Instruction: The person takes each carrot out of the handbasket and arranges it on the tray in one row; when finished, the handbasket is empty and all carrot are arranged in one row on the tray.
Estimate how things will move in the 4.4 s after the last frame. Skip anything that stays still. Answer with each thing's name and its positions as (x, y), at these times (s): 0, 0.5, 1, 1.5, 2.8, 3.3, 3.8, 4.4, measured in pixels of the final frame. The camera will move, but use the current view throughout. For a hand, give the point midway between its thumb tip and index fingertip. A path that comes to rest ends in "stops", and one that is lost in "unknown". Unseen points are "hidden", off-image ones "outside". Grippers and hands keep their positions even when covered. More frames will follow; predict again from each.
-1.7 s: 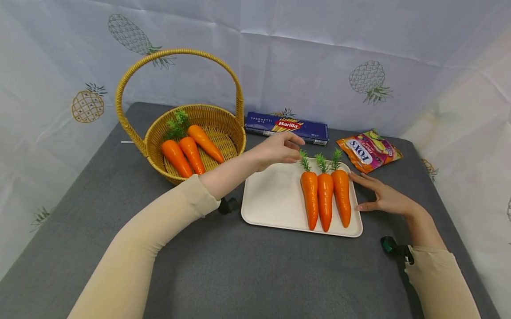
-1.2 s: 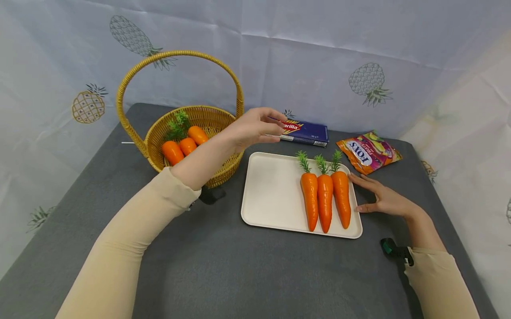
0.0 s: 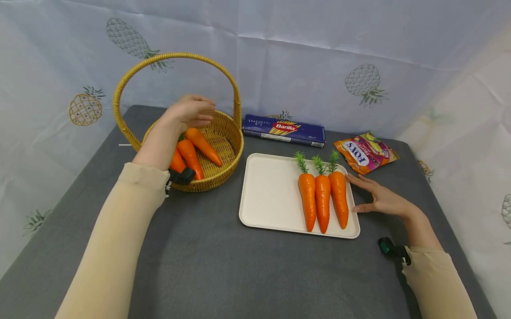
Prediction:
light orange toy carrot: (202, 144) (202, 144) (202, 144) (202, 144) (209, 145) (210, 146) stops
left hand: (213, 102) (196, 103) (191, 110) (190, 114) (205, 131) (206, 131) (208, 130) (210, 131)

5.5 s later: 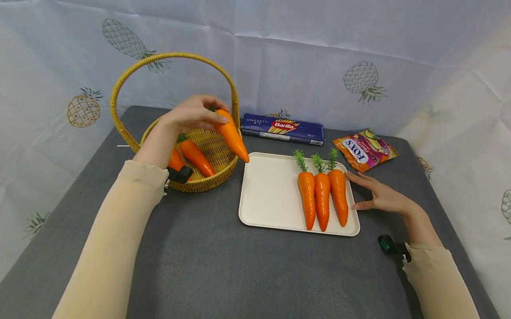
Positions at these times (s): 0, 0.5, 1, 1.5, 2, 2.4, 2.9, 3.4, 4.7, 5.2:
light orange toy carrot: (231, 135) (254, 145) (269, 160) (283, 175) (288, 186) (290, 191) (291, 197) stops
left hand: (227, 114) (253, 122) (272, 138) (287, 153) (293, 167) (297, 174) (298, 179) (300, 181) (300, 179) (299, 168)

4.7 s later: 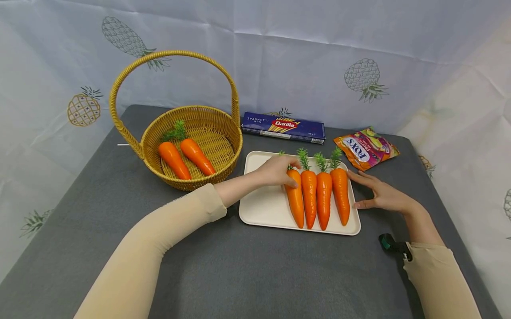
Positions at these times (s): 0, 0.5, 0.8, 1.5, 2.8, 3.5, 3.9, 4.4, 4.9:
left hand: (301, 178) (299, 167) (296, 154) (267, 120) (195, 109) (189, 115) (192, 119) (194, 129) (200, 141)

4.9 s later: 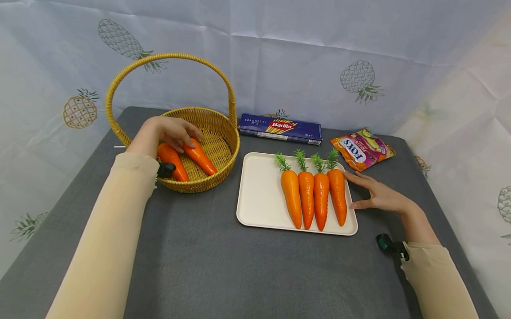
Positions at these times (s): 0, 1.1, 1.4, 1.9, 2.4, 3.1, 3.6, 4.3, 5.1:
orange toy carrot: (198, 156) (198, 151) (202, 144) (209, 135) (228, 142) (256, 163) (269, 180) (274, 191) (278, 196)
left hand: (197, 142) (193, 137) (194, 130) (200, 120) (219, 125) (250, 144) (265, 161) (272, 173) (277, 178)

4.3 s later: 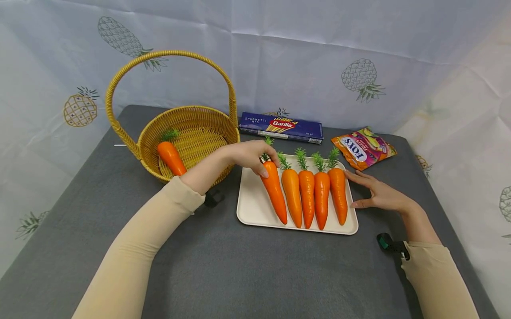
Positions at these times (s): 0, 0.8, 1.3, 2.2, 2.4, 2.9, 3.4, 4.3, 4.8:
left hand: (273, 172) (277, 177) (279, 177) (282, 177) (282, 177) (280, 173) (280, 165) (260, 133) (234, 119)

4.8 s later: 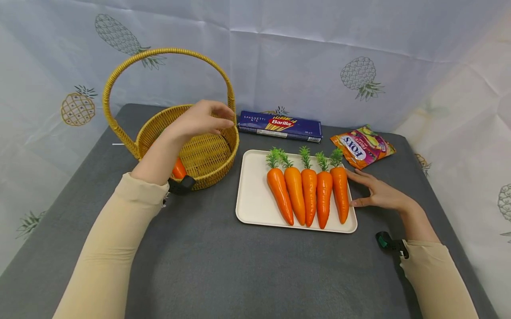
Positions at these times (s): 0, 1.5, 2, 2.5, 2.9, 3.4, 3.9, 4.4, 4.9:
orange toy carrot: (178, 167) (178, 167) (178, 167) (180, 159) (183, 159) (186, 158) (187, 157) (187, 147) (196, 140)
left hand: (232, 118) (171, 114) (171, 117) (184, 125) (187, 132) (189, 137) (191, 134) (192, 119) (203, 109)

